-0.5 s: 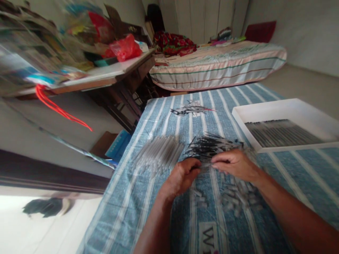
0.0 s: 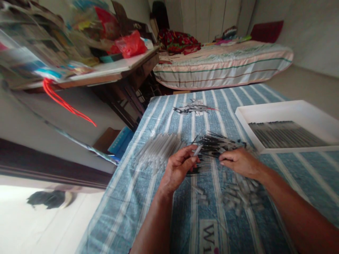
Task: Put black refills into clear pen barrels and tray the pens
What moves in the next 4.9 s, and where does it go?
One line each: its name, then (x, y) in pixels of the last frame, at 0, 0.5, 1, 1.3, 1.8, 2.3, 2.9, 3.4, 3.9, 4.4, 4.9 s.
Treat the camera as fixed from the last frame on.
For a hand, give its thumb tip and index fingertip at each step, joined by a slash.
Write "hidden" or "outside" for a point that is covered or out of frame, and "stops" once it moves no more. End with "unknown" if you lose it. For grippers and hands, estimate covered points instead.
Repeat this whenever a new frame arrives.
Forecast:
clear pen barrel: (195, 155) (192, 153) (195, 154) (197, 157) (199, 158) (202, 161) (202, 165) (204, 167) stops
small pen tip: hidden hidden hidden hidden hidden (211, 155) (211, 160) (210, 164) stops
left hand: (197, 159)/(198, 148) (194, 157)/(195, 142) (196, 159)/(200, 147) (199, 161)/(203, 149) (200, 162)/(204, 151) (203, 166)/(208, 156) (205, 170)/(211, 160) (206, 171)/(211, 175) stops
right hand: (221, 162)/(219, 165) (222, 159)/(219, 162) (215, 155)/(215, 157) (218, 159)/(217, 158) (218, 156)/(217, 159) (214, 158)/(212, 158) (213, 163)/(213, 162) (211, 165)/(210, 166) (210, 164)/(218, 172) (209, 165)/(214, 169) (209, 164)/(215, 171)

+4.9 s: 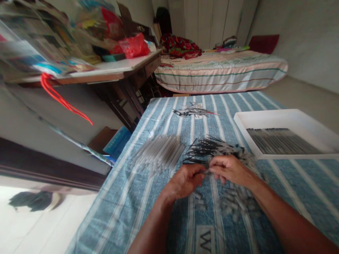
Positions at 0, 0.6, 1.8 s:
clear pen barrel: (204, 171) (204, 171) (183, 161)
small pen tip: (209, 169) (209, 169) (176, 142)
left hand: (205, 177)/(209, 179) (204, 177)/(207, 177) (187, 153)/(183, 156)
right hand: (208, 168)/(214, 175) (207, 166)/(217, 176) (200, 189)/(204, 197)

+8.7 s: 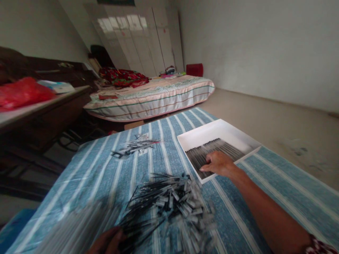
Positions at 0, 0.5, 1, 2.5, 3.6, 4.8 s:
black pen refill: hidden hidden hidden hidden (141, 230) (135, 242)
right hand: (201, 169)/(208, 166) (200, 165)/(209, 167) (208, 150)/(212, 158) (153, 251)/(155, 253) (149, 225)/(147, 221) (139, 241)/(133, 240)

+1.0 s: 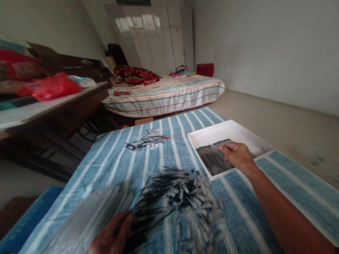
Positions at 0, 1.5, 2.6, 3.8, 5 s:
clear pen barrel: hidden hidden (134, 234) (137, 237) (128, 241)
black pen refill: hidden hidden (154, 212) (151, 221) hidden
left hand: (131, 218)/(132, 215) (121, 235)/(130, 226) (138, 235)/(149, 219) (140, 245)/(145, 241) (128, 249)/(136, 237)
right hand: (219, 147)/(223, 156) (164, 234)/(165, 236) (162, 209)/(160, 206) (155, 220)/(149, 219) (185, 227)/(183, 229)

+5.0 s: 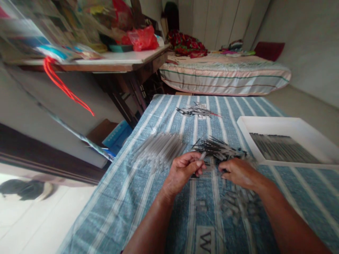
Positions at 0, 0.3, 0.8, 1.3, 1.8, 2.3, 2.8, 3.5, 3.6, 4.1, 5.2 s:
clear pen barrel: (200, 159) (199, 157) (200, 159) (206, 164) (206, 166) (205, 170) (206, 171) (205, 170) (205, 170) (205, 170) (204, 167)
small pen tip: hidden hidden hidden (213, 159) (212, 163) (211, 167) (211, 169) (210, 167) (210, 168) (210, 168) (210, 165)
left hand: (203, 163)/(204, 160) (201, 161)/(203, 158) (202, 162)/(205, 152) (207, 169)/(213, 160) (207, 171)/(213, 163) (206, 174)/(214, 171) (206, 175)/(211, 180) (204, 175)/(211, 177) (204, 175)/(211, 177) (205, 175)/(211, 177) (202, 171)/(204, 175)
right hand: (225, 176)/(223, 177) (223, 171)/(220, 173) (219, 164)/(215, 164) (218, 162)/(213, 163) (217, 165)/(212, 166) (215, 168)/(212, 171) (213, 168)/(215, 177) (210, 168)/(213, 171) (210, 167)/(214, 172) (210, 167)/(214, 174) (211, 166)/(219, 176)

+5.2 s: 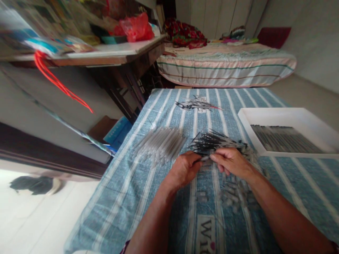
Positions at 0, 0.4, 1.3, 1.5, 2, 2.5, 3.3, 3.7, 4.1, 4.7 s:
clear pen barrel: (203, 159) (192, 153) (186, 153) (187, 153) (188, 152) (187, 149) (264, 129) hidden hidden hidden
small pen tip: (209, 157) (199, 148) (173, 137) (173, 138) (175, 140) (177, 139) (259, 119) hidden hidden hidden
translucent grey pen cap: hidden hidden (200, 171) (199, 168) (199, 163) (196, 158) hidden hidden hidden hidden
left hand: (201, 163)/(203, 167) (195, 156)/(195, 157) (188, 145)/(185, 148) (189, 146)/(187, 148) (190, 146)/(188, 148) (196, 146)/(193, 148) (200, 147)/(196, 147) (201, 148)/(197, 149) (201, 150)/(198, 151) (181, 147)/(181, 146)
right hand: (210, 158)/(218, 167) (205, 198)/(209, 198) (201, 175)/(205, 175) (200, 171)/(202, 171) (200, 166)/(201, 169) (197, 162)/(197, 166) (269, 135)/(269, 138) (266, 137)/(270, 143) (267, 139)/(272, 144) (259, 134)/(262, 141)

